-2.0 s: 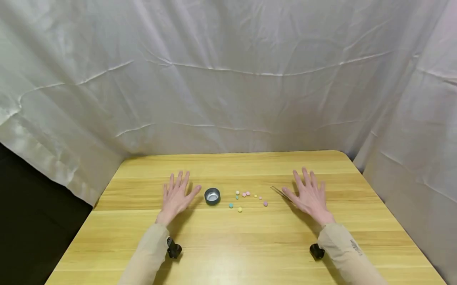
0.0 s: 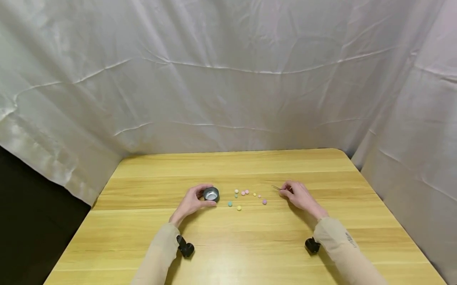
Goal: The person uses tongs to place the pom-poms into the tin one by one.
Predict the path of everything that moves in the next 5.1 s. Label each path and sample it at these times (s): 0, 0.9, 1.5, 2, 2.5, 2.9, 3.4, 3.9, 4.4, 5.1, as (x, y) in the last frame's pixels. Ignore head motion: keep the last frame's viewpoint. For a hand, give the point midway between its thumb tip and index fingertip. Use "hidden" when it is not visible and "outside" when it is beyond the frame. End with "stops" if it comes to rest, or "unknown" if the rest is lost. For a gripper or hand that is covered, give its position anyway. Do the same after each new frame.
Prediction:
thin gold tongs: (280, 189) (275, 198) (274, 200) (273, 198) (261, 191) (247, 188) (234, 187) (226, 188) (226, 189) (260, 189)
purple pom-pom: (264, 202) (264, 202) (264, 202) (263, 201) (250, 192) (237, 190) (224, 189) (216, 190) (215, 194) (215, 194)
right hand: (282, 192) (278, 200) (276, 201) (276, 200) (264, 192) (249, 189) (236, 188) (228, 189) (228, 191) (261, 191)

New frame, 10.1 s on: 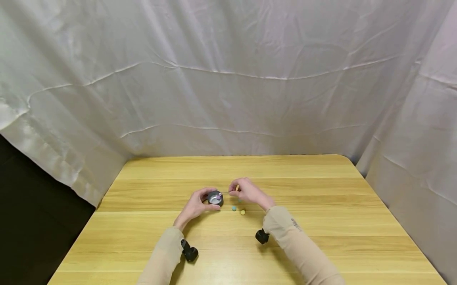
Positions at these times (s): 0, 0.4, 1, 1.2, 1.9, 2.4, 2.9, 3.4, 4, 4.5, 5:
thin gold tongs: (229, 192) (228, 192) (251, 191) (264, 193) (268, 197) (268, 198) (268, 198) (268, 197) (260, 194) (246, 193) (233, 193)
small yellow pom-pom: (258, 199) (258, 199) (258, 199) (258, 199) (258, 199) (258, 199) (259, 199) (258, 197) (249, 195) (236, 192) (223, 194)
right hand: (231, 193) (229, 194) (254, 193) (267, 196) (271, 199) (271, 200) (270, 200) (270, 199) (262, 196) (248, 194) (235, 195)

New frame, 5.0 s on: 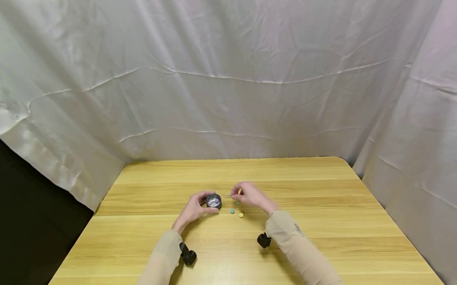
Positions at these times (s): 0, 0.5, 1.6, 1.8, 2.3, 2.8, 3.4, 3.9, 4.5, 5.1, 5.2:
thin gold tongs: (231, 196) (227, 196) (251, 208) (251, 210) (251, 210) (251, 211) (251, 211) (251, 211) (248, 207) (244, 203) (242, 202)
large yellow pom-pom: (241, 215) (241, 215) (241, 215) (241, 215) (241, 215) (241, 215) (241, 215) (241, 215) (238, 209) (233, 204) (232, 203)
right hand: (233, 197) (227, 198) (254, 210) (254, 212) (253, 213) (253, 214) (253, 213) (253, 213) (250, 208) (246, 204) (244, 203)

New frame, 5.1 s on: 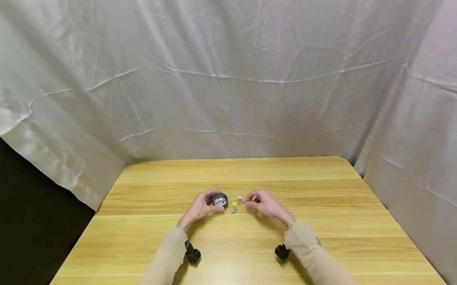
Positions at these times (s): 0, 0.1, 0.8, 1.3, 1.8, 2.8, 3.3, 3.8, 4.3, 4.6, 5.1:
thin gold tongs: (245, 203) (243, 202) (237, 199) (234, 198) (236, 198) (260, 197) stops
large yellow pom-pom: (234, 203) (233, 203) (227, 199) (224, 199) (215, 204) stops
right hand: (247, 204) (246, 203) (238, 201) (235, 200) (237, 200) (262, 200) stops

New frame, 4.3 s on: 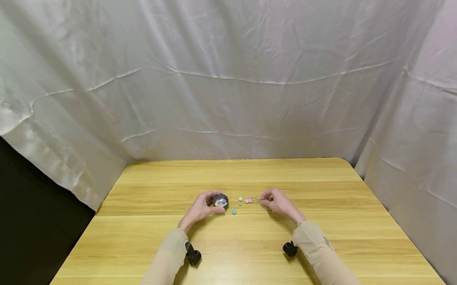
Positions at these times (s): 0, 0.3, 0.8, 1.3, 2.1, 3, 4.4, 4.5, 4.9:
thin gold tongs: (259, 199) (259, 200) (260, 199) (257, 198) (245, 198) (237, 199) (235, 200) (236, 200) (242, 198)
large pink pom-pom: (251, 200) (251, 200) (251, 199) (247, 197) (236, 197) (228, 199) (225, 201) stops
right hand: (262, 202) (262, 202) (262, 201) (259, 200) (247, 200) (240, 201) (238, 202) (238, 201) (243, 201)

